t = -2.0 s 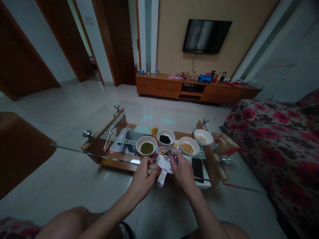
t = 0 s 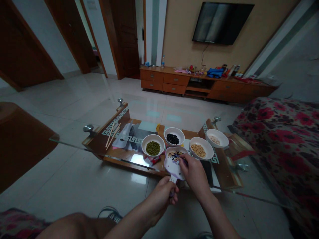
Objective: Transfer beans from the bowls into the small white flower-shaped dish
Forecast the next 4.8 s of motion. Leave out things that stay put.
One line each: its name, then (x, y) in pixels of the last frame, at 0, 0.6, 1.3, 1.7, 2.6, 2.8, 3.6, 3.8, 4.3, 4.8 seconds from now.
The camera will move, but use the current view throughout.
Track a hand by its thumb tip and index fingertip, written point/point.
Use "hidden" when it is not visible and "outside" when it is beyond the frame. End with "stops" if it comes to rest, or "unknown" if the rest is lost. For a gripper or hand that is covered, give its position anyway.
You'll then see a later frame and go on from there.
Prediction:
purple tweezers: (183, 159) (201, 155) (184, 162) (182, 162) (183, 162) (183, 162) (183, 163) (183, 160) (185, 152) (187, 154)
right hand: (181, 159)/(179, 158) (198, 154)/(199, 151) (182, 163)/(182, 163) (182, 162)/(181, 162) (182, 163)/(181, 162) (182, 163)/(181, 162) (182, 163)/(181, 162) (182, 160)/(180, 159) (184, 150)/(183, 149) (186, 153)/(185, 152)

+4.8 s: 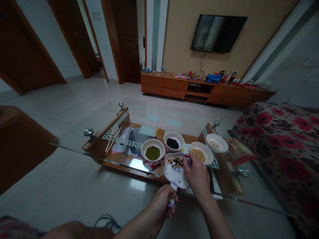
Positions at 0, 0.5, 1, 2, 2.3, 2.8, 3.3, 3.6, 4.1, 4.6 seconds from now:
purple tweezers: (187, 159) (182, 165) (181, 166) (181, 164) (185, 160) (187, 158) (187, 160) (182, 163) (177, 164) (177, 164)
right hand: (186, 158)/(184, 157) (180, 166)/(179, 165) (179, 166)/(177, 166) (179, 163)/(177, 163) (183, 159)/(181, 157) (185, 155)/(184, 153) (185, 157)/(184, 157) (181, 163)/(181, 163) (176, 166)/(175, 166) (175, 166)/(174, 165)

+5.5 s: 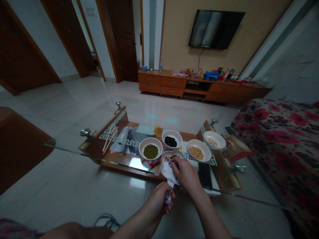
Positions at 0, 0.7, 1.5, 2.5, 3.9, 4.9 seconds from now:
purple tweezers: (174, 162) (175, 162) (184, 156) (179, 160) (179, 160) (182, 162)
right hand: (173, 163)/(172, 163) (173, 163)/(172, 162) (182, 153)/(179, 151) (179, 161)/(179, 161) (179, 161)/(178, 161) (180, 163)/(181, 163)

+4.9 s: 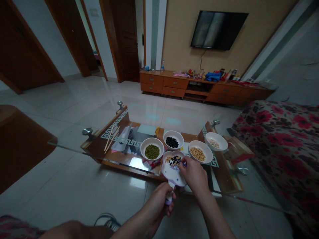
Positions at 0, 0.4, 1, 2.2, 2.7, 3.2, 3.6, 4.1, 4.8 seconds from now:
purple tweezers: (183, 163) (182, 163) (187, 153) (192, 159) (190, 165) (185, 167) (178, 170) stops
left hand: (171, 187)/(173, 191) (171, 187)/(173, 190) (172, 187)/(174, 189) (175, 174)/(172, 188) (168, 173)/(171, 192) (169, 176)/(175, 195) (170, 176)/(174, 190) stops
right hand: (182, 163)/(182, 164) (181, 163)/(182, 163) (185, 151)/(184, 152) (189, 159)/(187, 159) (187, 164)/(185, 164) (184, 168)/(181, 166) (180, 171)/(177, 168) (176, 171)/(173, 169) (177, 171)/(175, 168)

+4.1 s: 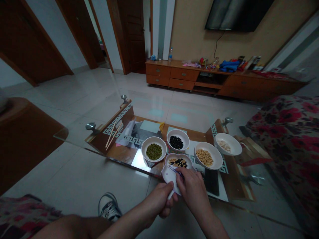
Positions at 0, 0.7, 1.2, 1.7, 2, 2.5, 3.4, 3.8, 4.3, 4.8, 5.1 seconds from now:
purple tweezers: (177, 172) (180, 172) (180, 172) (219, 163) (218, 163) (193, 174) (189, 173) (188, 173) (190, 174) (215, 165) (216, 164)
right hand: (179, 175)/(176, 172) (180, 175)/(178, 171) (181, 175)/(177, 171) (216, 165)/(215, 160) (215, 165)/(215, 161) (189, 174)/(190, 174) (188, 174)/(187, 174) (188, 174)/(187, 175) (188, 174)/(187, 174) (211, 165)/(212, 163) (213, 165)/(215, 162)

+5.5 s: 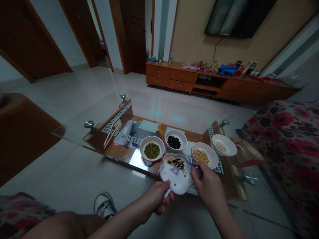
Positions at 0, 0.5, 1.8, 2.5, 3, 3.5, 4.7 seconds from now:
purple tweezers: (194, 167) (186, 173) (187, 173) (212, 165) (191, 172) (189, 171) (191, 157)
right hand: (192, 168)/(191, 166) (184, 174)/(183, 173) (186, 174)/(184, 173) (209, 166)/(210, 162) (190, 173)/(188, 173) (190, 172)/(187, 172) (188, 158)/(187, 155)

